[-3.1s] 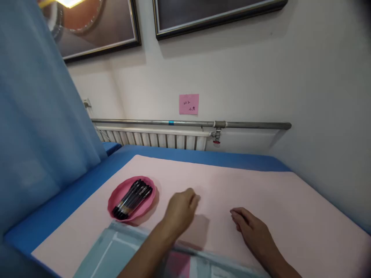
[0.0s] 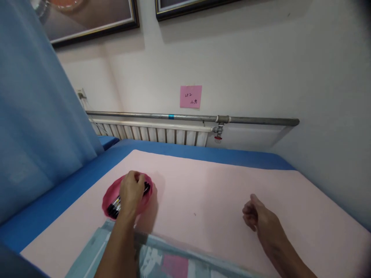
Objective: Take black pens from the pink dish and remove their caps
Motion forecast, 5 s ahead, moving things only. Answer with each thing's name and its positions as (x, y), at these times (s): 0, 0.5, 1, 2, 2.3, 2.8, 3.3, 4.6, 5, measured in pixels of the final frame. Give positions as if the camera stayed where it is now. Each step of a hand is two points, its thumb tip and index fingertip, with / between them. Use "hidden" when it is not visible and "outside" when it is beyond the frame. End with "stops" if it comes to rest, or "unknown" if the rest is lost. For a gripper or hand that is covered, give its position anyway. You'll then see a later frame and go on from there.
black and clear pen cap: hidden hidden hidden (238, 201) (261, 200) (245, 205) (245, 203) stops
left hand: (142, 174)/(141, 176) (133, 183)/(129, 182) (135, 184)/(132, 185) (236, 211)/(235, 216) (230, 212)/(227, 218) (231, 211)/(227, 221) (231, 210)/(226, 221) (231, 208)/(226, 221) (229, 208)/(229, 219)
right hand: (249, 194)/(246, 211) (242, 198)/(245, 215) (240, 201)/(245, 218) (236, 196)/(231, 200) (255, 195)/(252, 194) (233, 199)/(236, 208) (233, 200)/(237, 206) (232, 200)/(235, 205) (234, 197)/(233, 202)

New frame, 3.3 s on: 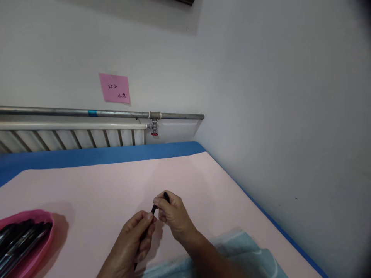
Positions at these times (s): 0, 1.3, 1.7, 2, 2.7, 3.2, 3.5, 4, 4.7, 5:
black pen with clear barrel: (145, 232) (145, 232) (143, 234) (143, 235) (143, 234) (142, 234) (141, 234) (142, 235) (141, 235) (136, 240)
black and clear pen cap: (166, 197) (166, 197) (164, 196) (166, 196) (164, 196) (163, 197) (166, 196) (165, 196) (165, 197) (179, 187)
right hand: (155, 199)/(160, 203) (155, 200)/(158, 203) (154, 197)/(155, 202) (155, 199)/(157, 203) (153, 198)/(153, 200) (154, 198)/(154, 202) (155, 199)/(155, 202) (156, 198)/(153, 200) (155, 202)/(157, 202) (170, 187)/(172, 189)

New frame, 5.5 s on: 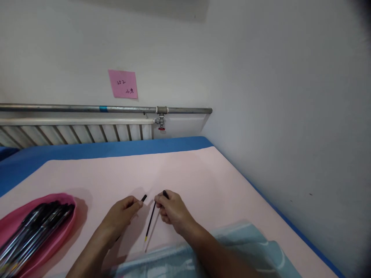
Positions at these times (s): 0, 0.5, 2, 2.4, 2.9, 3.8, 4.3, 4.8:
black pen with clear barrel: (130, 217) (134, 230) (92, 237) (90, 238) (90, 238) (90, 238) (86, 236) (86, 236)
black and clear pen cap: (165, 195) (151, 199) (151, 202) (142, 210) (128, 213) (102, 218) stops
thin black ink refill: (150, 221) (138, 230) (97, 233) (96, 234) (96, 233) (95, 234) (92, 237) (92, 237)
left hand: (144, 200)/(141, 210) (136, 209)/(136, 214) (96, 220)/(101, 218) (94, 217)/(100, 217) (96, 219)/(100, 219) (93, 219)/(99, 218) (83, 206)/(87, 203) (46, 205)/(47, 204)
right hand: (157, 197)/(159, 198) (144, 206)/(143, 206) (143, 210)/(141, 210) (133, 215)/(129, 214) (100, 236)/(99, 233) (107, 225)/(103, 224) (108, 225)/(101, 222) (114, 218)/(106, 218)

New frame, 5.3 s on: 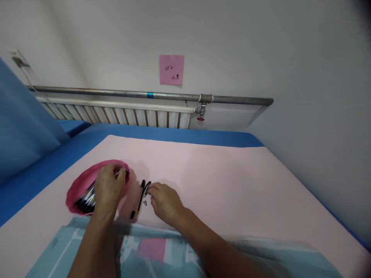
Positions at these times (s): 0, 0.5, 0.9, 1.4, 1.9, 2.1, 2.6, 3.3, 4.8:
black pen with clear barrel: hidden hidden hidden hidden hidden (124, 179) (171, 192) (180, 183) (176, 191)
black and clear pen cap: hidden hidden hidden hidden hidden (133, 162) (184, 174) (198, 172) (194, 172)
left hand: (123, 168)/(123, 168) (124, 168)/(125, 168) (126, 168)/(126, 168) (100, 177)/(100, 177) (101, 178)/(101, 179) (129, 176)/(129, 175) (181, 184)/(175, 192) (190, 178)/(184, 185) (184, 177)/(181, 186)
right hand: (154, 198)/(147, 195) (154, 203)/(148, 203) (153, 208)/(141, 206) (156, 202)/(149, 203) (159, 203)/(150, 205) (162, 187)/(157, 185) (186, 168)/(185, 174) (187, 168)/(191, 172) (183, 168)/(185, 172)

